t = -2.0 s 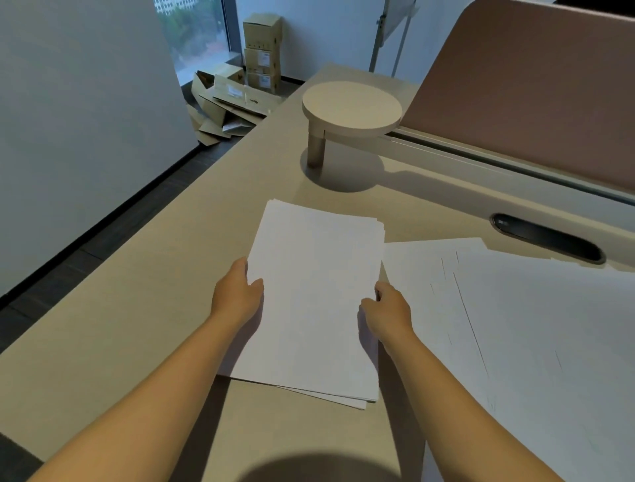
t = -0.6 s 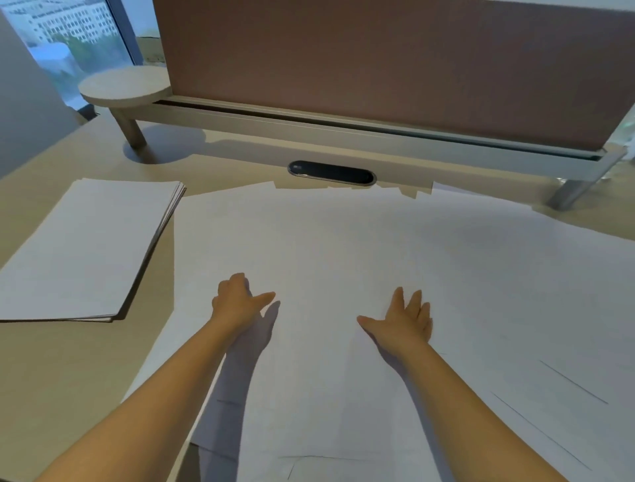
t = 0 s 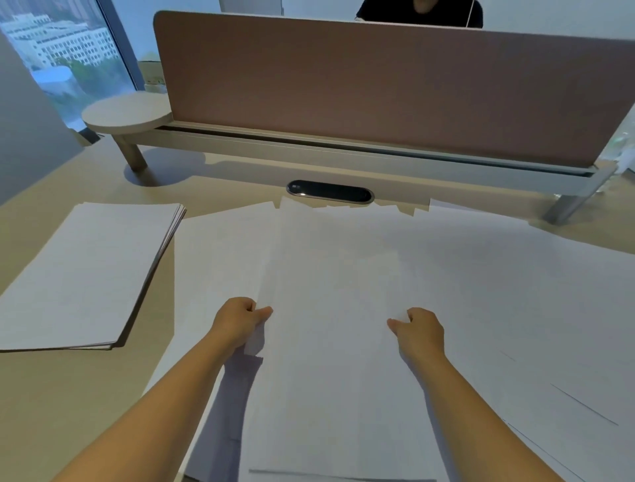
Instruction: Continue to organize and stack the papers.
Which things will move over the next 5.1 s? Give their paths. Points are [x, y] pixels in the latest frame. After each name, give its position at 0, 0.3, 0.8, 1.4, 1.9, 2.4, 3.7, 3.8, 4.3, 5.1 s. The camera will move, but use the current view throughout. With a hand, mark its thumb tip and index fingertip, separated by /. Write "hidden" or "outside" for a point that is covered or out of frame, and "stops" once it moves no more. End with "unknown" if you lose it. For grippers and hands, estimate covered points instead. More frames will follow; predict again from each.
bunch of white paper sheets: [332, 333] [328, 327] [310, 327] [297, 321] [300, 324] [307, 322] [423, 332] [423, 332] [414, 336] [381, 343]
left hand: [268, 307]/[248, 316] [261, 308]/[242, 333] [267, 299]/[242, 276] [241, 309]/[233, 313] [230, 292]/[220, 312] [247, 302]/[237, 306] [366, 291]/[337, 282] [369, 298]/[331, 273] [357, 299]/[322, 279] [335, 316]/[299, 314]
right hand: [393, 320]/[408, 322] [397, 298]/[414, 296] [338, 304]/[362, 278] [347, 303]/[348, 297] [360, 305]/[356, 306] [359, 301]/[355, 281] [521, 323]/[539, 309] [510, 330]/[531, 313] [482, 324]/[512, 307] [427, 335]/[449, 324]

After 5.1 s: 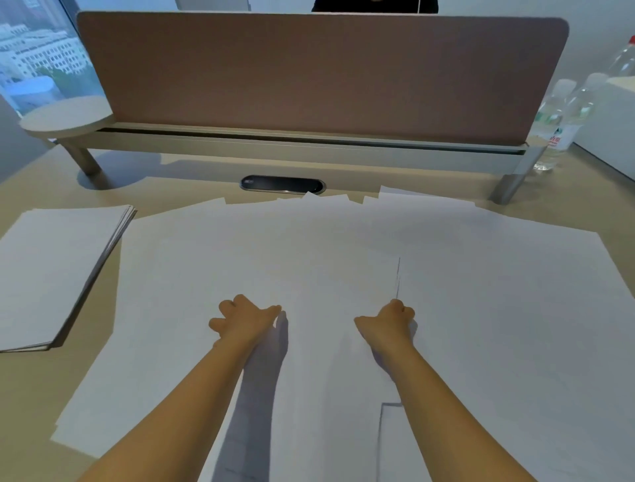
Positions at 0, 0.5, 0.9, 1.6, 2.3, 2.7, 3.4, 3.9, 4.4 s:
bunch of white paper sheets: [322, 328] [297, 324] [285, 324] [273, 319] [242, 325] [250, 324] [234, 329] [249, 304] [268, 330]
left hand: [275, 304]/[242, 305] [243, 321]/[240, 322] [233, 310]/[202, 288] [224, 295]/[191, 298] [190, 325]/[178, 325] [201, 312]/[191, 311] [183, 331]/[163, 331] [190, 307]/[172, 316] [232, 316]/[196, 294]
right hand: [362, 316]/[388, 305] [346, 308]/[345, 301] [341, 303]/[377, 283] [307, 300]/[337, 283] [306, 295]/[337, 275] [291, 284]/[316, 275] [263, 316]/[273, 308] [296, 295]/[288, 280] [290, 305]/[319, 283]

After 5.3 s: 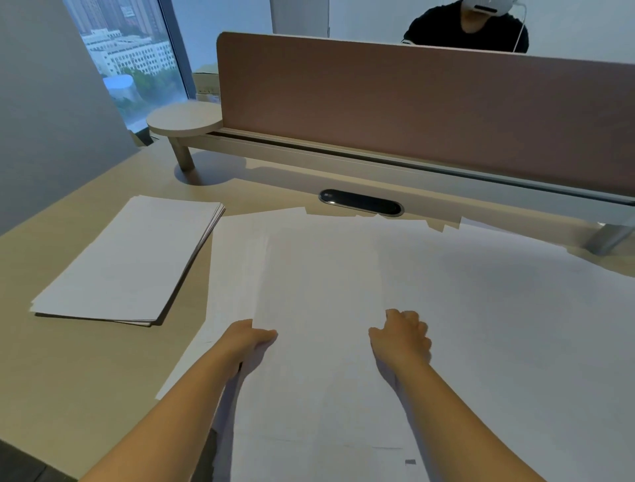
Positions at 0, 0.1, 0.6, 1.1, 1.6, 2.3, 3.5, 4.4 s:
bunch of white paper sheets: [319, 338] [325, 335] [326, 327] [284, 285] [297, 154] [309, 167] [295, 193] [288, 209]
left hand: [273, 333]/[273, 339] [278, 328]/[274, 333] [264, 319]/[267, 320] [230, 300]/[234, 285] [239, 192]/[234, 175] [240, 168]/[241, 157] [243, 186]/[235, 162] [242, 188]/[236, 171]
right hand: [380, 327]/[389, 316] [383, 326]/[395, 316] [365, 329]/[369, 322] [346, 300]/[340, 289] [365, 194]/[374, 188] [364, 170]/[369, 167] [346, 185]/[362, 166] [354, 127]/[350, 83]

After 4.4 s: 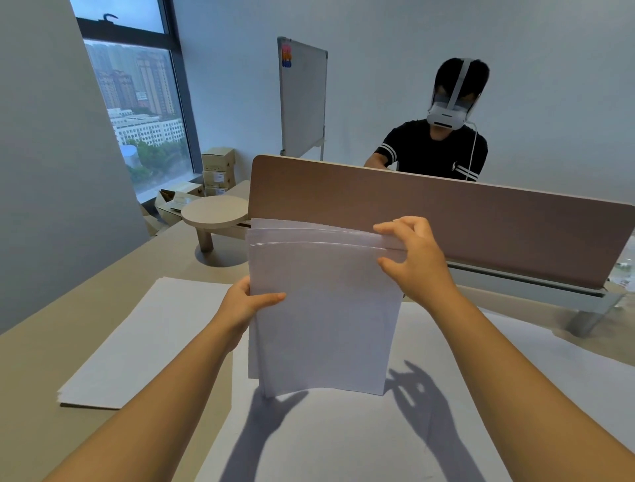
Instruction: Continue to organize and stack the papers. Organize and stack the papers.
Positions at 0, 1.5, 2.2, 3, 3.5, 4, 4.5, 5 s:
bunch of white paper sheets: [325, 310] [341, 319] [225, 335] [174, 335] stops
bunch of white paper sheets: hidden hidden hidden hidden [319, 394] [351, 421] [345, 415] [329, 409]
left hand: [284, 289]/[276, 273] [312, 344]/[297, 324] [164, 326]/[165, 323] [147, 327]/[153, 317] [271, 363]/[267, 352] [302, 406]/[270, 394] [272, 398]/[261, 401] [285, 399]/[275, 399]
right hand: [379, 250]/[374, 218] [380, 337]/[377, 322] [278, 331]/[280, 330] [240, 333]/[231, 342] [356, 376]/[366, 365] [405, 429]/[428, 406] [418, 413]/[424, 419] [377, 415]/[383, 414]

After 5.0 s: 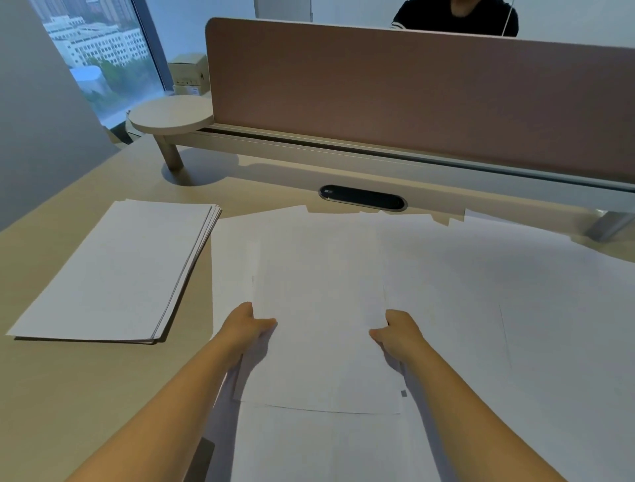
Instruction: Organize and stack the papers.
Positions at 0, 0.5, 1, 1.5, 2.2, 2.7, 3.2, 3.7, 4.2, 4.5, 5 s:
bunch of white paper sheets: [321, 328] [352, 299] [386, 340] [444, 363] [454, 370] [452, 370] [456, 346] [437, 356] [445, 358] [439, 348] [423, 341]
left hand: [273, 320]/[261, 321] [297, 298]/[295, 303] [314, 330]/[312, 331] [377, 323]/[357, 313] [396, 334]/[364, 300] [402, 325]/[371, 304] [399, 319]/[396, 315] [395, 323]/[367, 288] [376, 303]/[375, 317] [357, 330]/[360, 334] [370, 315]/[367, 319]
right hand: [374, 331]/[381, 330] [404, 319]/[400, 298] [467, 371]/[480, 361] [552, 370]/[538, 371] [524, 369]/[573, 362] [510, 367]/[527, 367] [516, 342]/[516, 334] [489, 349]/[532, 336] [493, 359]/[512, 359] [505, 348]/[505, 343] [481, 333]/[529, 328]

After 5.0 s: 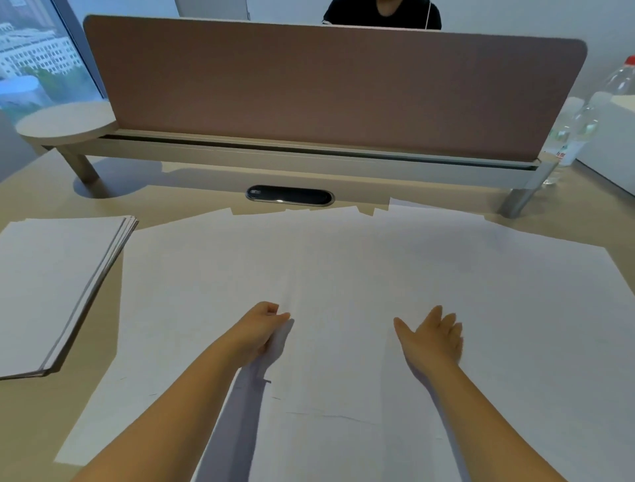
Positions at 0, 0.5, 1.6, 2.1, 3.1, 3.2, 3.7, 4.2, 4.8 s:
bunch of white paper sheets: [342, 333] [372, 341] [397, 332] [371, 329] [355, 317] [354, 318] [359, 320] [310, 251] [266, 209]
left hand: [287, 313]/[285, 317] [318, 332]/[320, 329] [336, 320]/[339, 326] [309, 318]/[305, 326] [281, 286]/[280, 293] [291, 292]/[291, 300] [308, 309]/[309, 304] [239, 252]/[238, 234] [180, 189]/[169, 166]
right hand: [397, 317]/[442, 306] [421, 335]/[433, 333] [468, 328]/[473, 335] [453, 305]/[469, 311] [436, 313]/[434, 322] [431, 300]/[441, 295] [414, 301]/[423, 288] [363, 258]/[366, 244] [327, 192]/[336, 177]

